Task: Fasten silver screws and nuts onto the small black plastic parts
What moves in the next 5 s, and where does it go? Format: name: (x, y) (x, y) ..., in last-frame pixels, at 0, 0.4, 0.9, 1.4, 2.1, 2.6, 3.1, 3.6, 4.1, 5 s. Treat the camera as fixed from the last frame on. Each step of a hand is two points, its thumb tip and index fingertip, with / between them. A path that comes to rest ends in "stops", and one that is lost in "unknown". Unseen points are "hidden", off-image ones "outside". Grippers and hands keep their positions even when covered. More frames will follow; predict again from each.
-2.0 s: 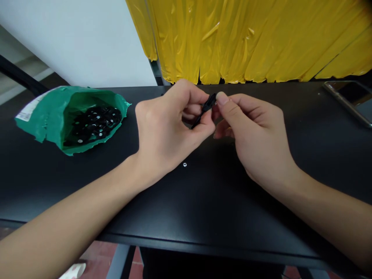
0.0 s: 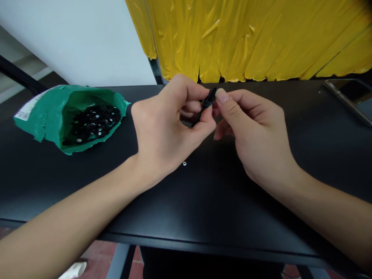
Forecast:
small black plastic part with silver screw and nut: (207, 102) (207, 103) (210, 105) (209, 102) (218, 105) (209, 94) (213, 97) (219, 109) (215, 95) (219, 91)
left hand: (206, 109)/(204, 104) (206, 109)/(206, 107) (209, 111)/(211, 109) (208, 110)/(210, 106) (216, 114)/(218, 111) (221, 99)/(222, 95) (219, 105)/(217, 97) (212, 107)/(237, 90) (216, 100)/(221, 88) (216, 91)/(216, 108)
right hand: (215, 93)/(213, 109) (214, 94)/(215, 106) (212, 90)/(217, 112) (213, 95)/(215, 105) (228, 92)/(218, 116) (220, 95)/(219, 92) (219, 96)/(219, 89) (219, 97)/(218, 98) (212, 105)/(214, 93) (224, 97)/(211, 93)

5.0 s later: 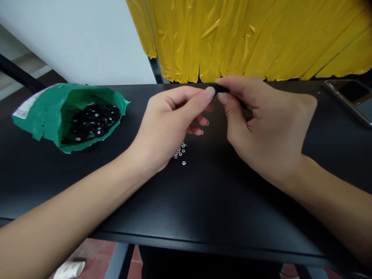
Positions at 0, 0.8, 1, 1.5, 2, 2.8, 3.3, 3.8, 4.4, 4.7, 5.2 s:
small black plastic part with silver screw and nut: (219, 89) (213, 93) (211, 95) (212, 90) (212, 91) (214, 92) (215, 84) (213, 91) (213, 87) (213, 92) (215, 105)
left hand: (215, 89)/(216, 106) (209, 82)/(206, 108) (206, 89)/(206, 102) (206, 80)/(207, 101) (201, 93)/(208, 97) (203, 85)/(208, 104) (200, 69)/(212, 92) (206, 87)/(211, 97) (201, 87)/(209, 92) (202, 93)/(210, 97) (218, 92)/(216, 94)
right hand: (224, 95)/(211, 91) (216, 96)/(203, 105) (214, 98)/(201, 102) (220, 92)/(206, 93) (223, 96)/(206, 88) (221, 94)/(204, 100) (218, 92)/(199, 96) (223, 92)/(203, 95) (220, 98)/(203, 85) (219, 89)/(212, 88) (219, 90)/(216, 99)

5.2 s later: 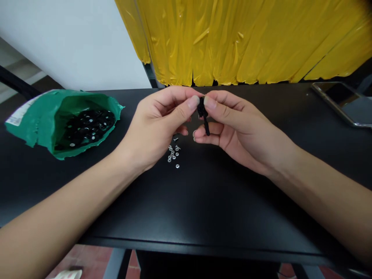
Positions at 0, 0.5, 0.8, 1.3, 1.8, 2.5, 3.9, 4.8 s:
small black plastic part with silver screw and nut: (203, 111) (202, 115) (203, 117) (205, 120) (207, 122) (199, 131) (202, 126) (204, 126)
left hand: (205, 99)/(203, 100) (201, 102)/(199, 104) (201, 104)/(197, 112) (204, 112)/(201, 121) (213, 112)/(202, 119) (201, 109)/(200, 131) (199, 103)/(202, 125) (213, 101)/(206, 127)
right hand: (205, 98)/(204, 105) (203, 106)/(192, 96) (205, 111)/(198, 102) (206, 114)/(205, 106) (208, 116)/(205, 107) (202, 133)/(203, 116) (205, 125)/(209, 109) (209, 125)/(214, 112)

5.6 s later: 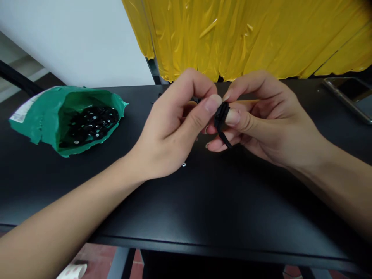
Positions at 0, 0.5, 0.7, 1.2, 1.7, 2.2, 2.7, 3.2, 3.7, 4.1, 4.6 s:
small black plastic part with silver screw and nut: (221, 118) (222, 118) (219, 122) (223, 116) (218, 121) (221, 116) (220, 116) (217, 116) (214, 121) (212, 116) (215, 103)
left hand: (218, 100)/(219, 114) (220, 105)/(218, 114) (210, 57)/(216, 67) (224, 113)/(224, 109) (222, 105)/(220, 122) (231, 106)/(214, 111) (221, 110)/(224, 114) (217, 97)/(216, 118) (213, 92)/(215, 123) (195, 81)/(203, 109) (218, 115)/(219, 103)
right hand: (226, 117)/(234, 103) (224, 118)/(231, 106) (225, 122)/(229, 106) (227, 116)/(232, 98) (224, 119)/(228, 105) (226, 113)/(231, 101) (223, 115)/(225, 97) (222, 113)/(226, 101) (216, 122)/(221, 108) (215, 115)/(222, 105) (216, 107)/(213, 92)

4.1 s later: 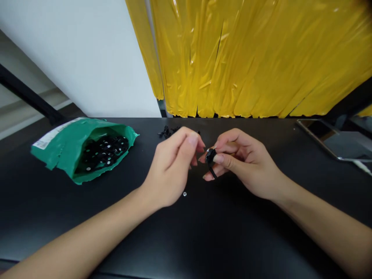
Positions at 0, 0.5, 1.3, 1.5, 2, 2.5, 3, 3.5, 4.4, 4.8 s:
small black plastic part with silver screw and nut: (210, 159) (212, 149) (210, 148) (210, 151) (210, 152) (210, 152) (217, 152) (223, 164) stops
left hand: (199, 136)/(204, 151) (215, 157)/(215, 149) (204, 151)/(214, 151) (209, 154)/(211, 153) (218, 168)/(208, 157) (220, 163)/(208, 158) (206, 162)/(214, 159) (218, 173)/(223, 168) (211, 168)/(223, 167) (214, 169)/(224, 170)
right hand: (212, 158)/(217, 151) (213, 152)/(211, 141) (217, 141)/(206, 135) (213, 147)/(203, 143) (213, 151)/(203, 150) (214, 151)/(206, 150) (216, 147)/(208, 148) (227, 162)/(220, 159) (226, 163)/(227, 155) (226, 164)/(227, 154)

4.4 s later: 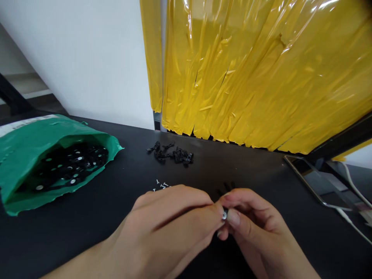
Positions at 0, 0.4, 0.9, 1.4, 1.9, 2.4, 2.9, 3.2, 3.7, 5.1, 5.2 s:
small black plastic part with silver screw and nut: (224, 214) (225, 214) (225, 213) (216, 205) (214, 203) (221, 213) (218, 218) (221, 235) (220, 234) (223, 219) (225, 218)
left hand: (209, 217)/(226, 225) (213, 219)/(228, 228) (212, 215)/(224, 225) (217, 207)/(227, 211) (212, 208)/(221, 205) (210, 216)/(215, 222) unknown
right hand: (228, 214)/(230, 203) (228, 213)/(230, 200) (228, 215)/(228, 206) (222, 208)/(225, 202) (223, 211)/(222, 198) (223, 207)/(215, 205) (211, 213)/(215, 220) (217, 239)/(222, 235) (218, 244)/(222, 243) (223, 221)/(214, 212) (224, 216)/(212, 203)

